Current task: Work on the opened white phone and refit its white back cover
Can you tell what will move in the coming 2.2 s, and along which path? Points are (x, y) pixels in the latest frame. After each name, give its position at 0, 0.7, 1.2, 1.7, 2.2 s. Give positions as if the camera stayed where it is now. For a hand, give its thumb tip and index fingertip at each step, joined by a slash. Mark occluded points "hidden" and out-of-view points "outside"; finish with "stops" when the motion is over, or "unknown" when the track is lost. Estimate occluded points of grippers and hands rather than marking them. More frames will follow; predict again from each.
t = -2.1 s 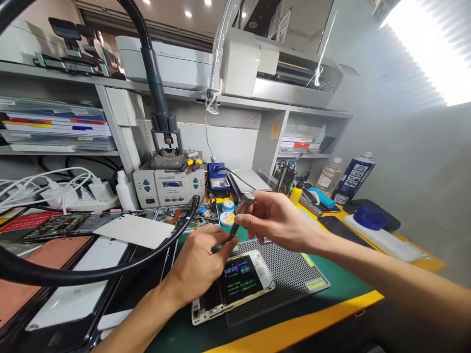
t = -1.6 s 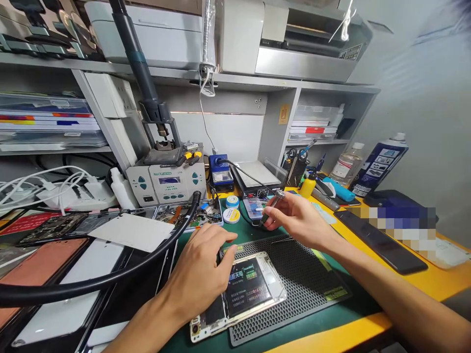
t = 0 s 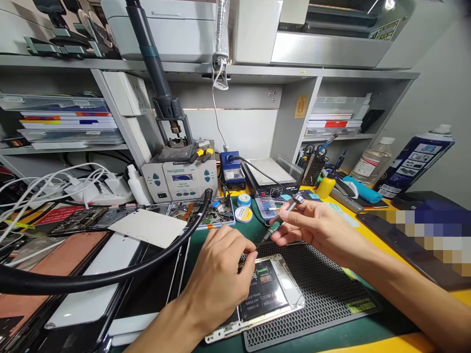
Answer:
silver precision screwdriver: (280, 219) (281, 218) (284, 220) (285, 225) (298, 231)
left hand: (251, 251)/(255, 258) (249, 249)/(256, 256) (249, 249)/(255, 255) (248, 250)/(254, 258) (268, 262)/(271, 273)
right hand: (280, 212)/(281, 218) (280, 214)/(283, 220) (282, 218)/(284, 218) (283, 233)/(283, 207) (295, 245)/(299, 189)

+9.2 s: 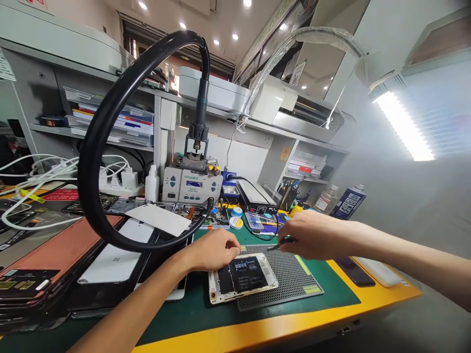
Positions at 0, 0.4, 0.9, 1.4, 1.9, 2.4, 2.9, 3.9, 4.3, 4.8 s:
silver precision screwdriver: (284, 241) (274, 230) (248, 236) (256, 240) (256, 240) (256, 240) (256, 240) (256, 240) hidden hidden
white phone back cover: (158, 219) (158, 219) (158, 219) (158, 219) (158, 219) (158, 219) (170, 223) (220, 219) (259, 222) (254, 230)
left hand: (240, 253)/(241, 257) (240, 248)/(240, 255) (241, 243)/(240, 251) (239, 244)/(238, 247) (240, 243)/(237, 247) (241, 234)/(235, 245) (192, 208)/(189, 203) (226, 229)/(229, 220) (248, 216)/(252, 210) (260, 217)/(253, 227)
right hand: (284, 246)/(289, 250) (274, 233)/(272, 231) (254, 239)/(249, 237) (275, 231)/(271, 232) (283, 214)/(283, 220) (309, 199)/(311, 216) (306, 216)/(307, 234) (289, 217)/(283, 236) (286, 231)/(283, 248) (274, 228)/(274, 248)

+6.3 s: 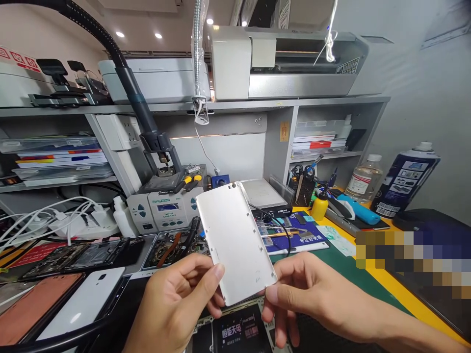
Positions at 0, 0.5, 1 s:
white phone back cover: (235, 242) (231, 243) (236, 252)
right hand: (265, 297)/(267, 317) (265, 284)/(267, 313) (265, 287)/(270, 319)

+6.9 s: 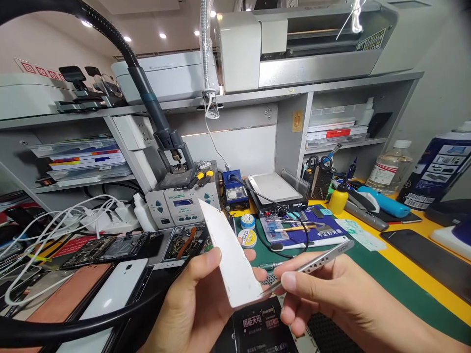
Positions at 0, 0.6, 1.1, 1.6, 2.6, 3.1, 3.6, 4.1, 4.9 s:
perforated metal tweezers: (310, 269) (316, 271) (323, 273) (316, 269) (315, 271) (314, 264) (324, 265) (335, 248) (296, 267)
left hand: (216, 248)/(247, 247) (220, 243)/(245, 243) (224, 246)/(242, 239) (219, 254)/(242, 237) (221, 257)/(244, 240) (220, 254)/(255, 254) (220, 257)/(261, 264) (233, 260)/(245, 252) (238, 258)/(240, 254)
right hand: (280, 271)/(273, 287) (281, 279)/(273, 287) (282, 284)/(284, 300) (281, 282)/(289, 316) (280, 281)/(284, 304) (282, 264)/(285, 292) (285, 269)/(286, 288) (294, 250)/(290, 258) (265, 272)/(261, 274)

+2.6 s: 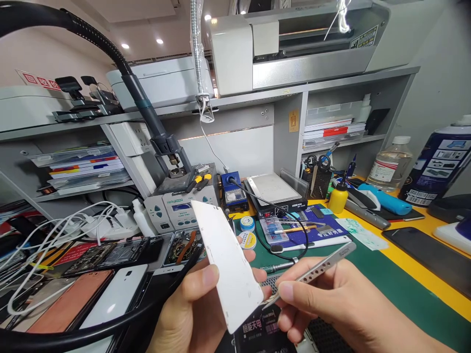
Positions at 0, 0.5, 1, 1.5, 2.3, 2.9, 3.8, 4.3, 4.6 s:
white phone back cover: (228, 267) (229, 266) (231, 268) (227, 261) (230, 261) (231, 261) (219, 264) stops
perforated metal tweezers: (311, 275) (311, 267) (320, 268) (332, 250) (294, 270) (294, 268) (307, 253) (307, 265) (305, 268)
left hand: (216, 262)/(241, 244) (216, 259)/(251, 258) (216, 262)/(258, 268) (229, 265)/(242, 256) (235, 263)/(237, 258) (235, 261)/(240, 256) (215, 275)/(242, 252) (203, 273)/(238, 245) (203, 274)/(240, 247)
right hand: (275, 286)/(280, 310) (278, 268)/(282, 296) (282, 274)/(283, 292) (290, 253)/(288, 261) (263, 276)/(259, 278) (265, 273)/(262, 276) (277, 260)/(281, 273) (278, 270)/(274, 291) (278, 276)/(272, 293)

